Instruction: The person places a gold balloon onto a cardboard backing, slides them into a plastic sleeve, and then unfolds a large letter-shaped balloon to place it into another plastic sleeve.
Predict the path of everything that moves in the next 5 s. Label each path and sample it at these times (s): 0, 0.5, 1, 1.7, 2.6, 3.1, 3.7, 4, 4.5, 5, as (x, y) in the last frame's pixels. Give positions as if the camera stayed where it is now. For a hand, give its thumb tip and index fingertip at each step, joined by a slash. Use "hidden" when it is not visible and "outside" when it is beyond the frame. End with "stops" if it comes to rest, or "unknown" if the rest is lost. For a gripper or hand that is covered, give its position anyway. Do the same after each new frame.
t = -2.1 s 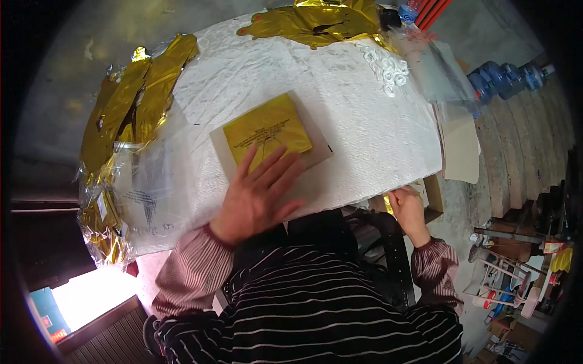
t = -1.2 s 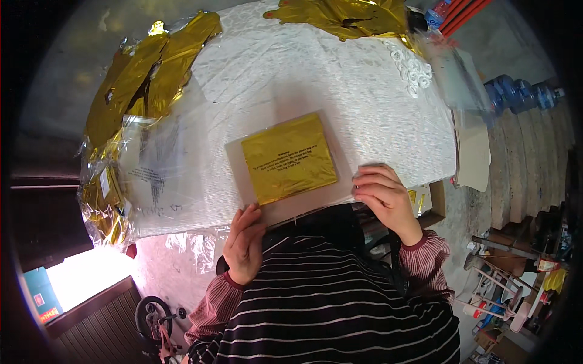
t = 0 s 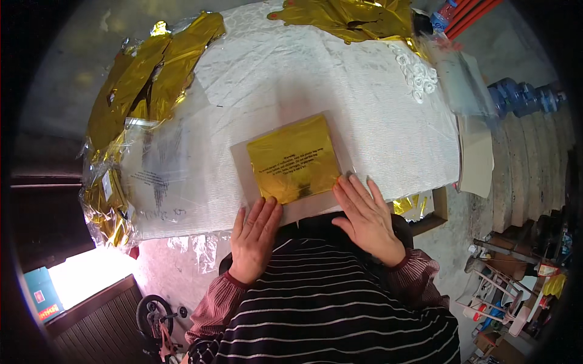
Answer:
folded gold balloon in sleeve with cardboard backing: (292, 162) (300, 168) (356, 115) (328, 117) (512, 157) (421, 229) (420, 203) hidden hidden hidden
left hand: (274, 229)/(278, 207) (263, 225)/(273, 214) (252, 196)/(217, 158) (295, 145)/(295, 133) (402, 215)/(406, 189) (386, 206)/(391, 203) (302, 179)/(312, 173) (209, 200)/(209, 188) (183, 196)/(168, 183) (187, 191)/(166, 181)
right hand: (340, 221)/(338, 189) (362, 191)/(365, 169) (388, 143)/(386, 138) (378, 151)/(375, 148) (487, 194)/(480, 197) (418, 237)/(422, 236) (415, 230)/(412, 226) (410, 228)/(400, 216) (199, 127)/(199, 118) (121, 123)/(119, 104)

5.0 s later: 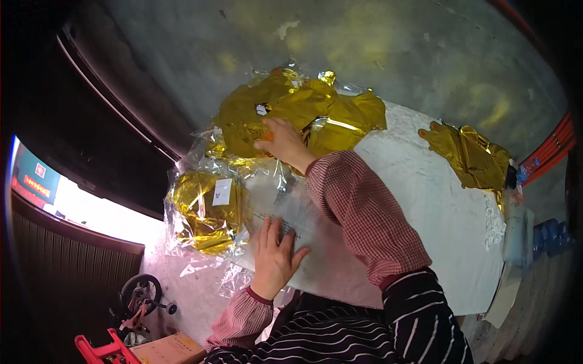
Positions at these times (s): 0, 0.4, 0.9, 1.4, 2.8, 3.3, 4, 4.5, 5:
gold letter A foil balloon: (269, 109) (287, 106) (344, 197) (409, 245) (404, 242) stops
left hand: (306, 248)/(290, 230) (307, 241)/(290, 214) (315, 202)/(322, 192) (360, 234)/(361, 200) (382, 258)/(386, 218) (354, 163)/(353, 147) (334, 124)/(327, 109) (221, 103)/(218, 92) (180, 137)/(180, 129)
right hand: (261, 142)/(267, 124) (276, 111)/(274, 113) (390, 252)/(386, 247) (417, 273)/(428, 249) (429, 260)/(436, 239) (440, 248)/(447, 228) (425, 210)/(428, 191) (432, 236)/(435, 222) (445, 226)/(444, 219)

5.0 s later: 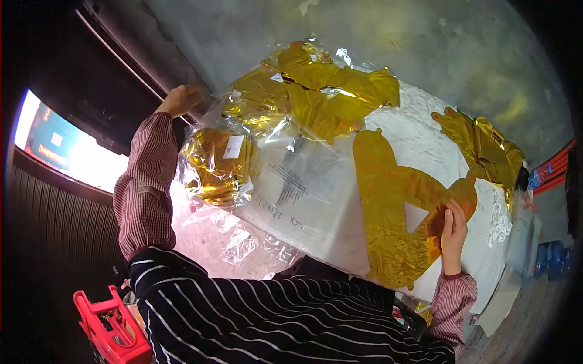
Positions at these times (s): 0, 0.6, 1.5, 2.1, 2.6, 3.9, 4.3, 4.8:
left hand: (200, 98)/(201, 91) (202, 114)/(201, 103) (211, 112)/(210, 101) (226, 95)/(225, 88) (266, 72)/(263, 72) (208, 85)/(207, 79) (192, 146)/(191, 135) (232, 86)/(220, 88)
right hand: (450, 211)/(450, 205) (453, 210)/(450, 205) (453, 210)/(449, 208) (453, 209)/(449, 209) (458, 217)/(454, 217) stops

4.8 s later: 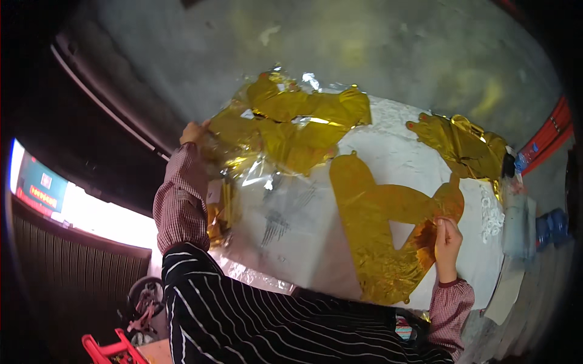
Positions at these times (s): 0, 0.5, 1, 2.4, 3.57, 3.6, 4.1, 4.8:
gold letter A foil balloon: (394, 233) (396, 231) (398, 234) (398, 248) stops
gold balloon in clear bag labeled L: (231, 125) (221, 109) (197, 102) (386, 164) (386, 152) (387, 153) (385, 151) (387, 146)
left hand: (213, 124)/(202, 127) (187, 99)/(186, 101) (150, 89)/(153, 88) (335, 150)/(347, 150) (350, 155)/(361, 156) (351, 155)/(363, 156) (357, 160)/(374, 157) (344, 158)/(365, 151)
right hand: (444, 222)/(441, 222) (440, 223)/(437, 223) (437, 224)/(436, 222) (426, 186)/(417, 179) (439, 191)/(433, 180) (443, 189)/(437, 179) (413, 198)/(404, 192) (451, 185)/(445, 177)

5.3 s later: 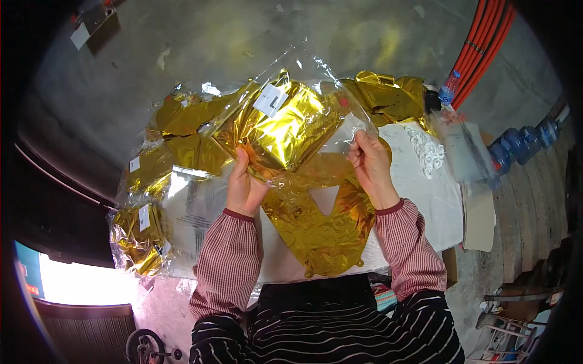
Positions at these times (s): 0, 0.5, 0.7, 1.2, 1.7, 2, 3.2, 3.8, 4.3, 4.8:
gold balloon in clear bag labeled L: (280, 124) (281, 126) (285, 126) (238, 225) (256, 295) (277, 320) (308, 311) (297, 321) (291, 318) (269, 303)
left hand: (235, 149)/(252, 135) (238, 147)/(254, 135) (237, 148)/(253, 137) (225, 272)/(234, 247) (239, 290)/(221, 273) (241, 289)/(249, 295) (267, 294)/(247, 269) (273, 307)/(275, 304) (233, 301)/(251, 298) (201, 302)/(213, 291)
right hand: (362, 133)/(358, 137) (364, 128)/(358, 133) (366, 130)/(360, 130) (318, 166)/(305, 170) (230, 250)/(234, 252) (250, 286)/(257, 287) (312, 295)/(308, 299) (344, 280)/(335, 272) (359, 267)/(353, 253) (337, 290)/(331, 285)

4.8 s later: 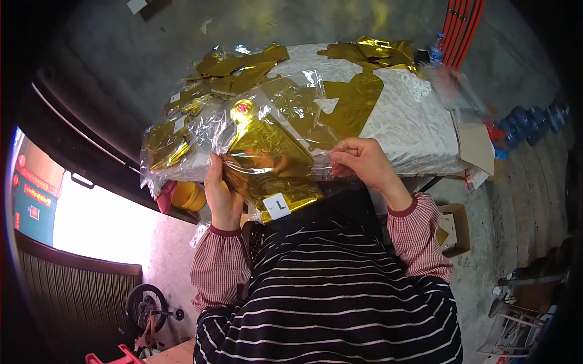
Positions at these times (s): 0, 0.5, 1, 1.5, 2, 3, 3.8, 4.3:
gold balloon in clear bag labeled L: (271, 159) (281, 168) (294, 175) (305, 207) (317, 207) (317, 212) (318, 206) (323, 196)
left hand: (213, 155)/(226, 146) (221, 155)/(235, 152) (234, 164)/(249, 162) (260, 194)/(248, 178) (317, 215)/(315, 205) (311, 220)/(312, 228) (310, 207)/(306, 205) (322, 214)/(317, 198)
right hand: (333, 156)/(329, 156) (342, 127)/(327, 122) (349, 128)/(343, 125) (325, 194)/(328, 192) (321, 203)/(330, 200) (329, 191)/(331, 192) (329, 203)/(338, 198) (339, 191)/(346, 191)

